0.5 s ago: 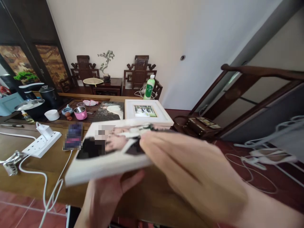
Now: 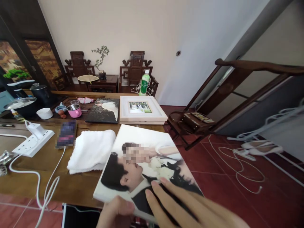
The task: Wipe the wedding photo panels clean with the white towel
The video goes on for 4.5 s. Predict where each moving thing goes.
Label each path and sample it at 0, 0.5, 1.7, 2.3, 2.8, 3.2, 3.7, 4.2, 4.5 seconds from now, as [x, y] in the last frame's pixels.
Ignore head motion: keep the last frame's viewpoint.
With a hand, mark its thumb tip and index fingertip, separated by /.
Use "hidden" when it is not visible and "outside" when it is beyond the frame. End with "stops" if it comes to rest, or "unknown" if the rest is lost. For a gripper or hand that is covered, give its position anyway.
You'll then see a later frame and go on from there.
white towel: [93, 150] [93, 150] [93, 127] [105, 126] [105, 138] [104, 170] [101, 133] [104, 176] [107, 138]
wedding photo panel with couple close-up: [133, 168] [152, 184] [141, 159] [128, 158] [131, 159] [129, 159] [128, 160] stops

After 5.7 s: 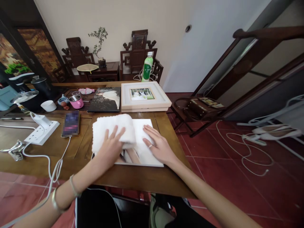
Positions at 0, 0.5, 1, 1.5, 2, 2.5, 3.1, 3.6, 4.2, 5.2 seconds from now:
white towel: [113, 133] [119, 130] [123, 162] [100, 136] [112, 164] [104, 121] [108, 159] [102, 125] [109, 159] [126, 147]
left hand: [118, 147]/[124, 146] [126, 142]/[132, 137] [133, 182]/[131, 184] [104, 150]/[112, 148] [117, 184]/[114, 195] [109, 130]/[116, 126] [115, 178]/[117, 181] [110, 133]/[117, 128] [116, 178]/[118, 182] [133, 165]/[139, 161]

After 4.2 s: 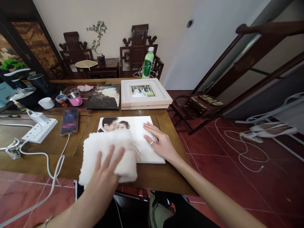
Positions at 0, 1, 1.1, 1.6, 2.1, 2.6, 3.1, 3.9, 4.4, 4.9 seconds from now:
white towel: [109, 156] [126, 145] [124, 128] [128, 153] [137, 119] [97, 129] [101, 140] [105, 125] [108, 134] [103, 138]
left hand: [116, 176]/[118, 179] [133, 163]/[139, 159] [136, 145]/[142, 141] [139, 174]/[142, 172] [151, 125]/[151, 125] [106, 140]/[112, 135] [109, 154]/[116, 155] [111, 137]/[120, 136] [114, 149]/[124, 147] [110, 153]/[117, 152]
right hand: [145, 135]/[141, 126] [149, 131]/[144, 125] [154, 128]/[147, 123] [148, 133]/[141, 127] [143, 138]/[138, 131] [142, 137]/[139, 130] [142, 136]/[140, 130] [143, 136]/[141, 130] [141, 138]/[140, 127] [145, 134]/[141, 124]

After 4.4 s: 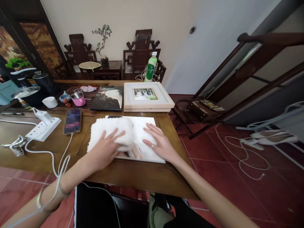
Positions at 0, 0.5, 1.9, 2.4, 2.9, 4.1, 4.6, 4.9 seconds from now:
white towel: [111, 134] [106, 139] [112, 125] [106, 142] [114, 126] [127, 121] [131, 140] [143, 148]
left hand: [116, 150]/[126, 148] [113, 154]/[119, 153] [110, 135]/[123, 135] [96, 162]/[113, 164] [112, 139]/[127, 136] [129, 133]/[139, 129] [138, 159]/[144, 152] [160, 170]/[159, 163]
right hand: [143, 140]/[142, 129] [148, 136]/[144, 126] [147, 136]/[144, 127] [147, 136]/[144, 126] [147, 136]/[143, 126] [150, 135]/[144, 126] [153, 131]/[148, 123] [162, 126]/[153, 121]

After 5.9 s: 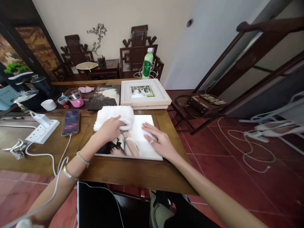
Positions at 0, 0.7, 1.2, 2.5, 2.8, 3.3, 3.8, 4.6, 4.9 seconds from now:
white towel: [114, 118] [101, 151] [100, 121] [100, 164] [103, 132] [103, 126] [115, 140] [124, 166] [123, 132]
left hand: [115, 129]/[124, 128] [95, 175]/[112, 174] [98, 132]/[113, 128] [88, 195]/[102, 199] [99, 149]/[115, 148] [102, 139]/[114, 137] [115, 158]/[128, 155] [133, 193]/[138, 185] [127, 145]/[136, 145]

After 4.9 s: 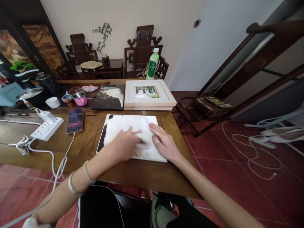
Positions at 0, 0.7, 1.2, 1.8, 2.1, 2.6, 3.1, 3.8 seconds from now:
white towel: [127, 132] [131, 160] [140, 133] [125, 125] [144, 120] [109, 119] [103, 153] [107, 115]
left hand: [131, 145]/[139, 146] [138, 186]/[141, 182] [146, 151]/[151, 147] [128, 134]/[138, 136] [148, 128]/[155, 133] [107, 132]/[121, 128] [96, 171]/[111, 176] [106, 122]/[117, 124]
right hand: [152, 136]/[145, 127] [153, 136]/[145, 127] [161, 127]/[155, 120] [149, 136]/[144, 131] [149, 137]/[144, 132] [149, 137]/[144, 128] stops

